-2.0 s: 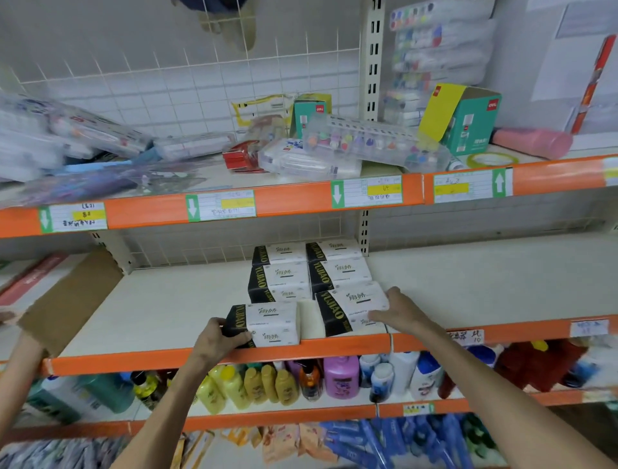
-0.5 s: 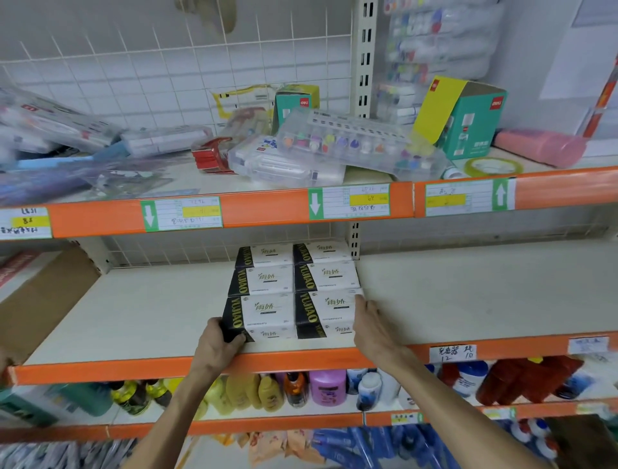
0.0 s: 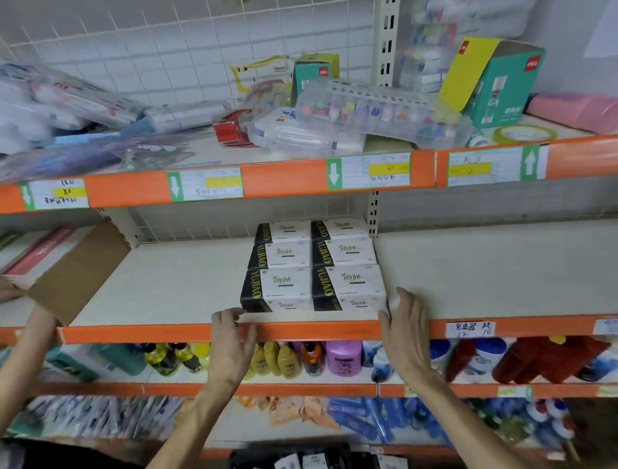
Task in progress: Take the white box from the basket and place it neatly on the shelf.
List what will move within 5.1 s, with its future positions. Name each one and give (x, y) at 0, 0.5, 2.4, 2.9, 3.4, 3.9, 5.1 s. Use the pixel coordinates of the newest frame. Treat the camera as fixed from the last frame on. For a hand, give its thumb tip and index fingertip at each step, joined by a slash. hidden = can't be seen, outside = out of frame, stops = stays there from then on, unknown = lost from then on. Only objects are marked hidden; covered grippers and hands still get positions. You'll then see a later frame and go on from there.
white and black box: hidden hidden outside outside (234, 417) (257, 289) (278, 266)
white and black box: hidden hidden outside outside (318, 399) (337, 284) (345, 251)
left hand: (253, 325)/(243, 311) (242, 417)/(243, 380) outside outside (228, 405)/(245, 399) (227, 277)/(243, 292) (267, 282)/(255, 283)
right hand: (382, 315)/(396, 292) (306, 398)/(314, 371) outside outside (318, 431)/(349, 379) (342, 320)/(368, 263) (352, 274)/(349, 265)

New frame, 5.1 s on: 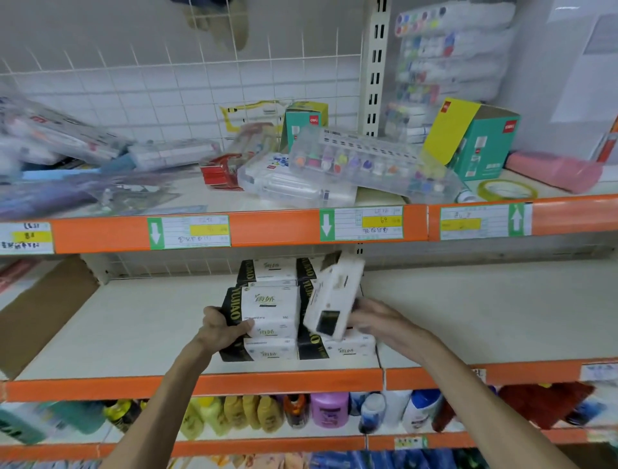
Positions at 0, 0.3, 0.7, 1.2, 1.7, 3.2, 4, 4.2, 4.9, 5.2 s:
white and black box: (263, 308) (262, 309) (261, 309) (261, 307) (261, 307) (258, 269) (266, 259) stops
white and black box: (334, 295) (336, 299) (336, 321) (333, 311) (343, 302) (321, 261) (324, 255) stops
left hand: (250, 327)/(237, 328) (252, 327)/(233, 322) (250, 323)/(240, 323) (252, 320)/(242, 321) (252, 323)/(235, 308) (237, 272)/(229, 268) (251, 265)/(239, 264) (248, 282)/(238, 273) outside outside
right hand: (342, 321)/(337, 310) (364, 309)/(378, 260) (351, 341)/(349, 284) (338, 333)/(367, 296) (335, 329)/(370, 308) (326, 273)/(342, 252) (346, 264)/(343, 243) (348, 281)/(345, 255) outside outside

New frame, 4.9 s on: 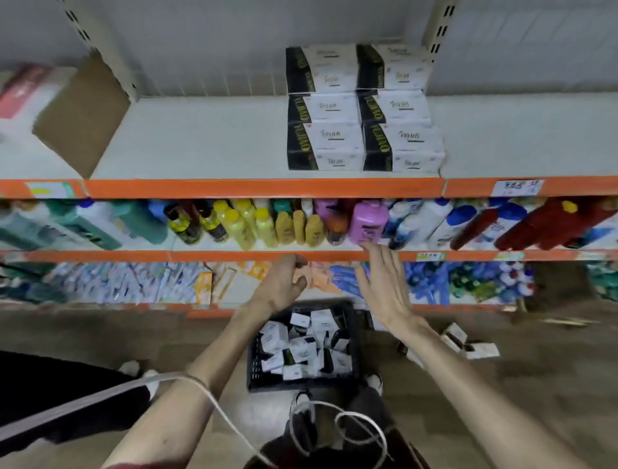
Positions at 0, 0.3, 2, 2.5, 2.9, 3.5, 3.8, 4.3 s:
white and black box: hidden hidden (280, 333) (293, 311) (304, 244) (322, 135) (335, 98) (330, 111)
white and black box: hidden hidden (300, 350) (317, 324) (348, 257) (408, 128) (431, 88) (419, 112)
left hand: (304, 276)/(303, 261) (275, 322)/(272, 309) (283, 346)/(276, 332) (293, 324)/(285, 305) (310, 256)/(294, 228) (303, 97)/(285, 100) (307, 86)/(309, 103) (327, 138)/(282, 91)
right hand: (358, 264)/(362, 245) (353, 306)/(358, 290) (309, 356)/(312, 338) (329, 335)/(337, 317) (365, 271)/(376, 238) (426, 145)/(439, 111) (445, 99)/(468, 100) (449, 104)/(452, 105)

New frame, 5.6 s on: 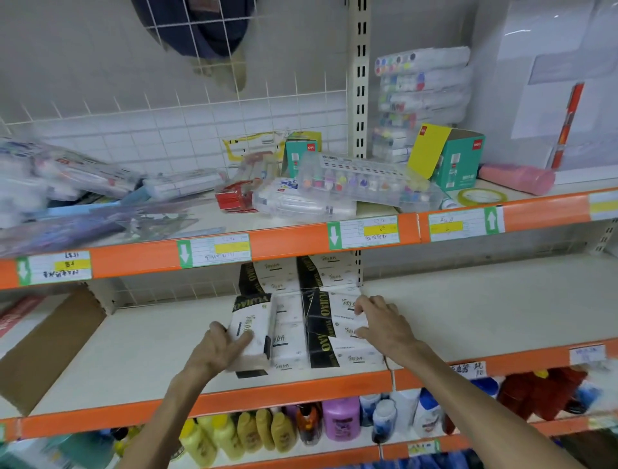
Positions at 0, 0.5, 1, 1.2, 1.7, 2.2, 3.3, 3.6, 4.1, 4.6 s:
white and black box: (252, 331) (258, 331) (268, 319) (269, 318) (273, 311) (274, 302) stops
white and black box: (336, 311) (339, 313) (337, 310) (336, 309) (334, 301) (332, 294) (327, 292) stops
left hand: (252, 333)/(226, 338) (256, 339)/(236, 309) (261, 330)/(245, 313) (260, 330)/(246, 311) (267, 322)/(252, 304) (266, 311)/(254, 295) (254, 423)/(261, 418) outside outside outside
right hand: (357, 328)/(356, 311) (361, 326)/(356, 312) (360, 322)/(355, 310) (362, 318)/(354, 306) (359, 307)/(349, 297) (357, 299)/(345, 288) (296, 400)/(297, 384) outside outside outside

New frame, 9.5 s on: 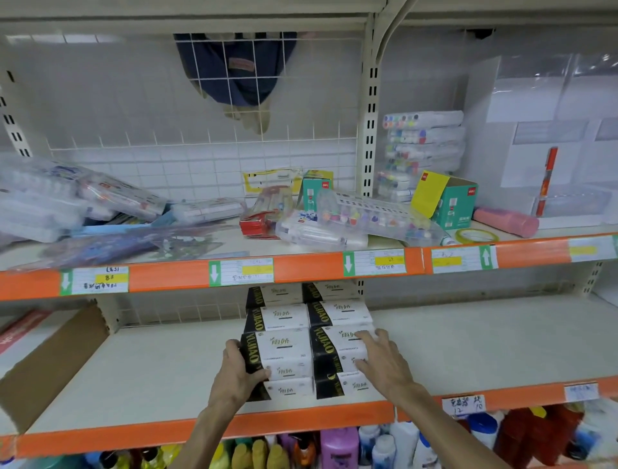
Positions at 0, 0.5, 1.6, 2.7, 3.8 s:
left hand: (270, 372)/(245, 349) (268, 372)/(245, 351) outside outside outside
right hand: (355, 357)/(357, 330) (354, 356)/(356, 333) outside outside outside

